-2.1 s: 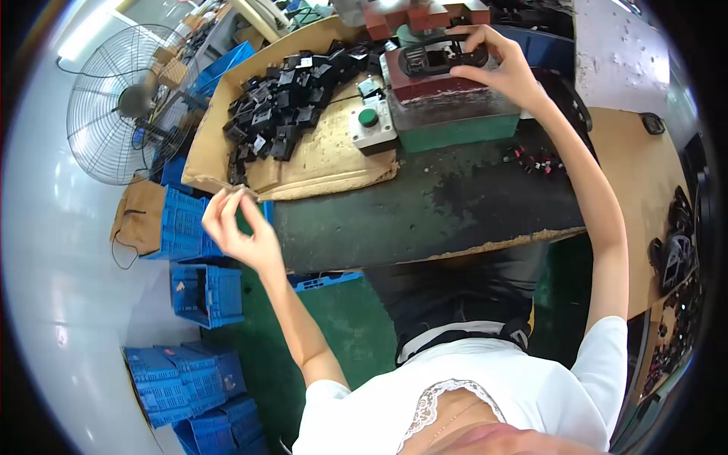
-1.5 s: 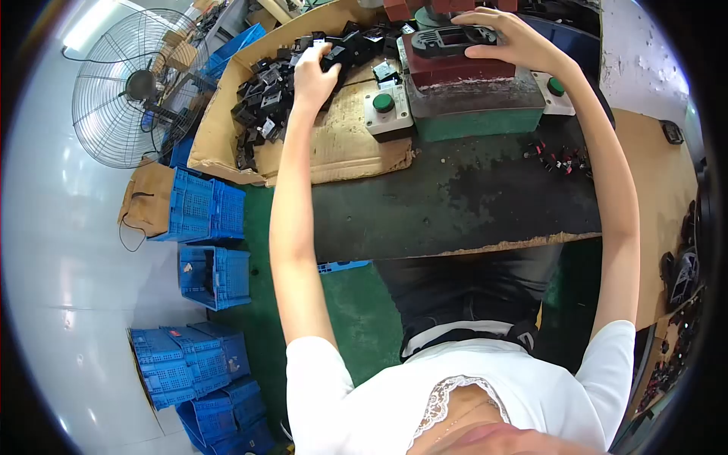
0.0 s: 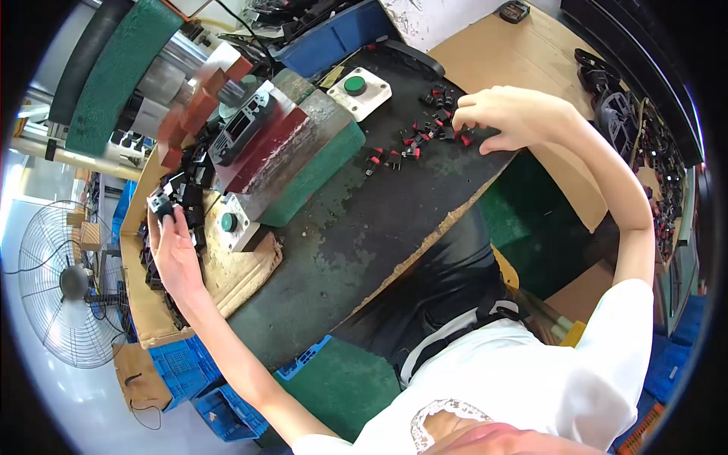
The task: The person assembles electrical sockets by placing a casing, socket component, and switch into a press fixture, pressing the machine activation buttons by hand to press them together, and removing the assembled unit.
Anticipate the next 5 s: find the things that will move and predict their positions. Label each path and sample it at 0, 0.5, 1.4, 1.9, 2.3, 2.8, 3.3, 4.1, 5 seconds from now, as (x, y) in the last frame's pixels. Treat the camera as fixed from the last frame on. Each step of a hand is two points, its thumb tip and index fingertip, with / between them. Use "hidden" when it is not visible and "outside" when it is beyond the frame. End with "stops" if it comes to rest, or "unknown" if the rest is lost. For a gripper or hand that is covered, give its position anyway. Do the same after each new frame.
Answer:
black square socket module: (162, 205) (213, 154) (233, 118) (234, 120) stops
small red rocker switch: (464, 136) (411, 99) hidden hidden (254, 100) stops
left hand: (161, 220)/(154, 199) (225, 170)/(197, 143) (232, 138)/(222, 113) (226, 144)/(220, 115) (230, 139)/(225, 112) (225, 153)/(211, 132) (232, 223)/(227, 222) (237, 221)/(230, 228) (240, 152)/(223, 132)
right hand: (488, 148)/(469, 127) (422, 109)/(417, 93) (256, 107)/(249, 102) (257, 108)/(249, 103) (258, 100)/(250, 97) (256, 103)/(249, 100) (255, 103)/(249, 99) (351, 91)/(357, 81) (354, 87)/(336, 63)

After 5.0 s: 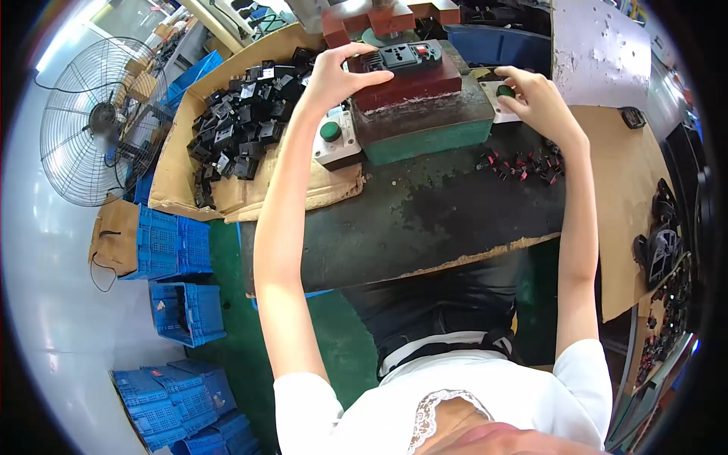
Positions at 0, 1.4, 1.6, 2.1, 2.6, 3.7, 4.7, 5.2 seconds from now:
black oval socket casing: (398, 58) (338, 160) (316, 180) (287, 209) (235, 243) hidden hidden hidden
black square socket module: (398, 55) (336, 162) (310, 181) (284, 209) (233, 241) hidden hidden hidden
small red rocker switch: (422, 50) (383, 140) (353, 149) (316, 179) (250, 211) hidden hidden hidden
black oval socket casing: (632, 117) (630, 116) (637, 101) (475, 62) (371, 68) (365, 70) (391, 61) (398, 60)
left hand: (385, 79)/(375, 54) (339, 202)/(296, 142) (324, 227)/(278, 165) (297, 245)/(257, 199) (256, 264)/(200, 241) (264, 331)/(260, 328) (266, 181)/(254, 154) (234, 158)/(221, 143)
right hand: (507, 95)/(504, 68) (618, 118)/(628, 126) (633, 103)/(636, 117) (493, 51)/(464, 54) (387, 83)/(383, 71) (390, 64)/(385, 53) (410, 68)/(392, 35) (516, 93)/(511, 76)

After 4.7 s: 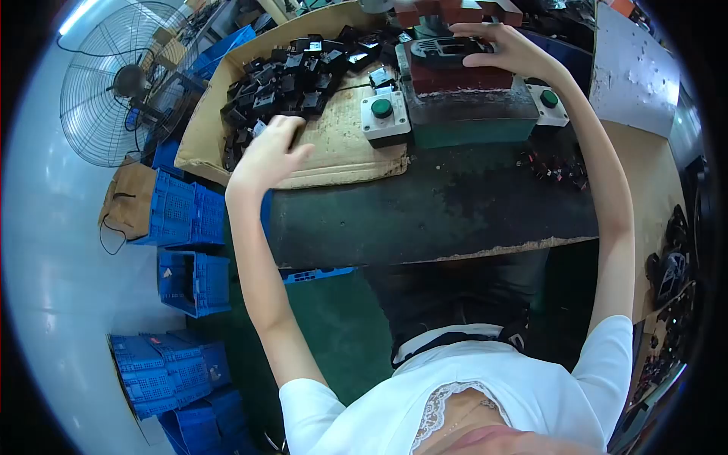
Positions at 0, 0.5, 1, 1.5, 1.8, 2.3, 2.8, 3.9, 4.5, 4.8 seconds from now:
black square socket module: hidden (263, 119) (309, 87) (380, 83) (416, 44) (454, 38) (453, 42) stops
small red rocker switch: hidden hidden (529, 155) (528, 128) (519, 58) (476, 44) stops
left hand: (310, 149)/(299, 120) (275, 124)/(261, 108) (303, 95)/(310, 71) (399, 109)/(383, 61) (431, 63)/(412, 33) (462, 55)/(448, 22) (460, 57)/(454, 35) (420, 47)/(419, 38) (382, 115)/(384, 112) (385, 109)/(386, 108)
right hand: (466, 60)/(451, 26) (561, 99)/(558, 83) (538, 163)/(529, 148) (535, 137)/(538, 127) (522, 68)/(517, 55) (482, 46)/(481, 37) (486, 48)/(477, 35) (490, 50)/(485, 42) (550, 101)/(554, 96) (550, 102)/(556, 97)

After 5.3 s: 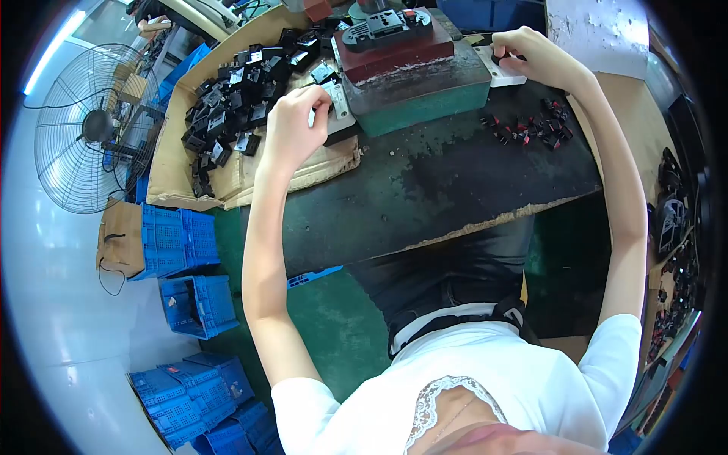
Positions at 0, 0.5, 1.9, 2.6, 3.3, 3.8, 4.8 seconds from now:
black oval socket casing: (387, 30) (387, 30) (381, 64) (375, 105) (341, 177) (265, 233) hidden
black square socket module: (387, 24) (387, 24) (385, 65) (375, 99) (348, 173) (268, 230) hidden
small red rocker switch: (411, 17) (411, 17) (419, 57) (412, 80) (381, 150) (285, 206) hidden
black oval socket casing: hidden hidden (652, 223) (655, 208) (488, 3) (383, 16) (382, 30)
left hand: (324, 106)/(325, 104) (322, 105)/(325, 103) (372, 91)/(349, 50) (369, 135)/(346, 103) (349, 206)/(299, 172) (286, 251)/(230, 237) (192, 235)/(192, 226)
right hand: (504, 59)/(501, 48) (506, 65)/(500, 52) (634, 121)/(624, 78) (652, 220)/(654, 187) (520, 27)/outside (422, 25)/outside (395, 41)/(379, 11)

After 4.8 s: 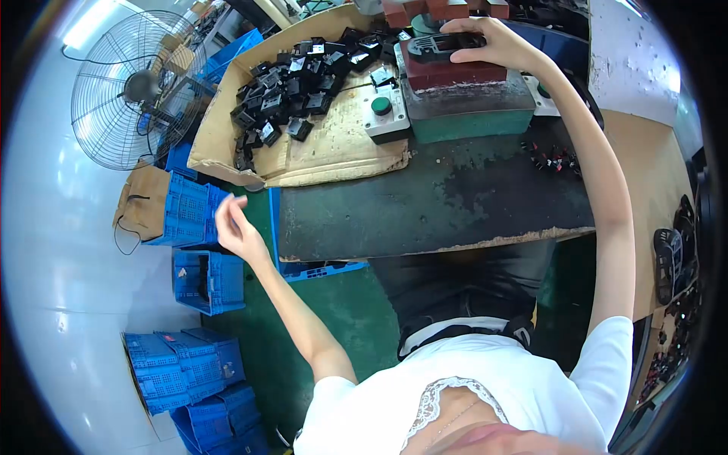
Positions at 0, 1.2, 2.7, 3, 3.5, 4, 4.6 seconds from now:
black square socket module: hidden (316, 82) (403, 37) (415, 25) (444, 32) (446, 35) (450, 40)
small red rocker switch: hidden hidden (490, 30) (473, 36) stops
left hand: (232, 203)/(233, 195) (300, 93)/(299, 76) (409, 43)/(398, 28) (417, 26)/(410, 15) (452, 47)/(452, 25) (451, 49)/(449, 33) (392, 76)/(389, 73)
right hand: (456, 59)/(444, 28) (577, 84)/(576, 87) (492, 36)/(487, 21) (476, 40)/(472, 33) (474, 42)/(473, 35) (475, 42)/(473, 35) (555, 92)/(553, 87)

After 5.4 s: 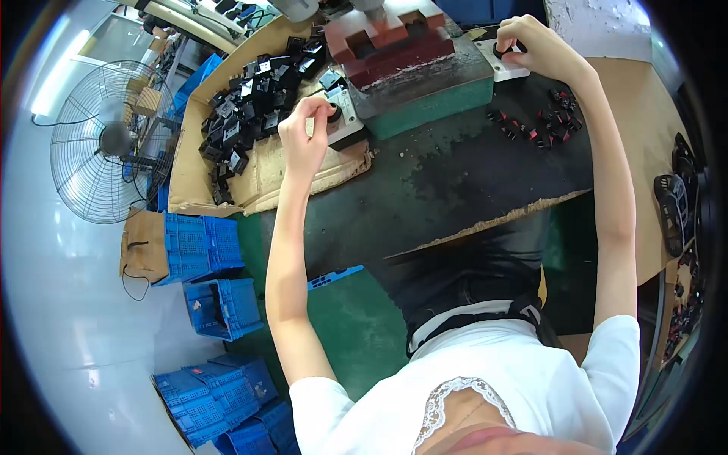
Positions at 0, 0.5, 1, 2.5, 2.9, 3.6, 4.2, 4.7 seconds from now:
black oval socket casing: (383, 31) (383, 32) (390, 56) (270, 165) (219, 258) hidden hidden hidden
black square socket module: (381, 26) (382, 27) (390, 55) (265, 166) (218, 256) hidden hidden hidden
small red rocker switch: (405, 18) (406, 18) (425, 44) (281, 135) (210, 241) hidden hidden hidden
black oval socket casing: (671, 213) (671, 213) (669, 209) (485, 43) (388, 18) (375, 35) (385, 32) (385, 32)
left hand: (323, 106)/(326, 105) (379, 50)/(359, 31) (391, 82)/(356, 42) (300, 188)/(241, 164) (234, 259)/(219, 273) (193, 223)/(180, 225) (272, 127)/(278, 115) (278, 130)/(272, 113)
right hand: (509, 55)/(510, 47) (531, 59)/(526, 13) (666, 210)/(678, 173) (505, 39)/outside (416, 14)/outside (383, 47)/(361, 20) (438, 42)/(417, 11) (519, 112)/(513, 100)

